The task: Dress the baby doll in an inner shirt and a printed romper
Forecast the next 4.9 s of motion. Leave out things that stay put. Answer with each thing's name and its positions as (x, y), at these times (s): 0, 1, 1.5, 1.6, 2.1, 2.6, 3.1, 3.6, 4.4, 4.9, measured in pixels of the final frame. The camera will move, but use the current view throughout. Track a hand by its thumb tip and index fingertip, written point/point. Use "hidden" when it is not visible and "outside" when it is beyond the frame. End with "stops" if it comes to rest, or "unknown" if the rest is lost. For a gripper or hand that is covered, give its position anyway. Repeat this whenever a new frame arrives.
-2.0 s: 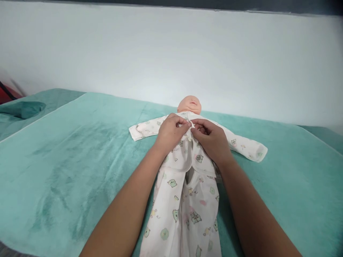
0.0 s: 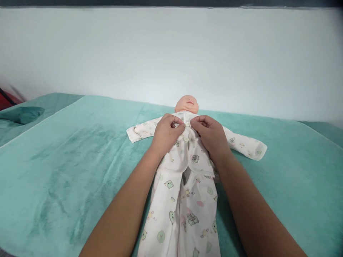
left hand: (183, 126)/(183, 127) (186, 143)/(188, 146) (188, 141)/(186, 143) (189, 142)/(187, 142) (191, 142)/(189, 145) (194, 140)/(190, 142) (197, 143)/(189, 140) (191, 145)/(190, 139) (188, 144)/(187, 136) (188, 142)/(186, 137)
right hand: (193, 123)/(191, 125) (195, 147)/(194, 147) (192, 152)/(202, 159) (193, 152)/(202, 161) (196, 148)/(198, 149) (193, 154)/(195, 150) (192, 154)/(192, 144) (190, 156)/(191, 144) (191, 151)/(188, 139) (192, 149)/(191, 143)

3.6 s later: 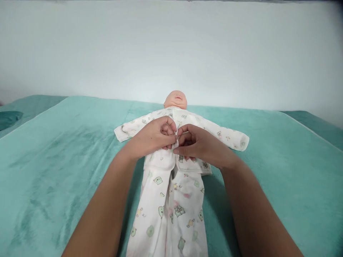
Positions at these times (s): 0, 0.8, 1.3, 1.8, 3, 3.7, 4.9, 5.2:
left hand: (175, 141)/(174, 134) (172, 139)/(171, 132) (172, 137)/(170, 133) (174, 140)/(173, 136) (177, 133)/(173, 130) (174, 138)/(177, 133) (163, 127)/(175, 116) (163, 126)/(175, 113)
right hand: (174, 151)/(176, 139) (175, 146)/(173, 135) (176, 144)/(176, 138) (177, 140)/(176, 139) (183, 130)/(180, 127) (184, 124)/(184, 114) (179, 124)/(175, 114) (177, 119)/(172, 111)

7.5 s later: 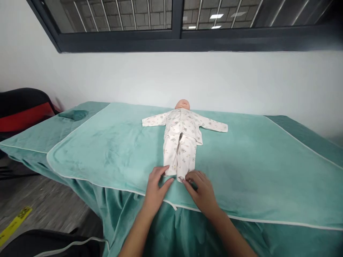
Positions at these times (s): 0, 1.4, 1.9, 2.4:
left hand: (169, 177)/(169, 169) (174, 128)/(170, 124) (165, 131)/(165, 132) (163, 132)/(164, 132)
right hand: (184, 184)/(187, 185) (194, 119)/(192, 119) (214, 118)/(212, 119) unknown

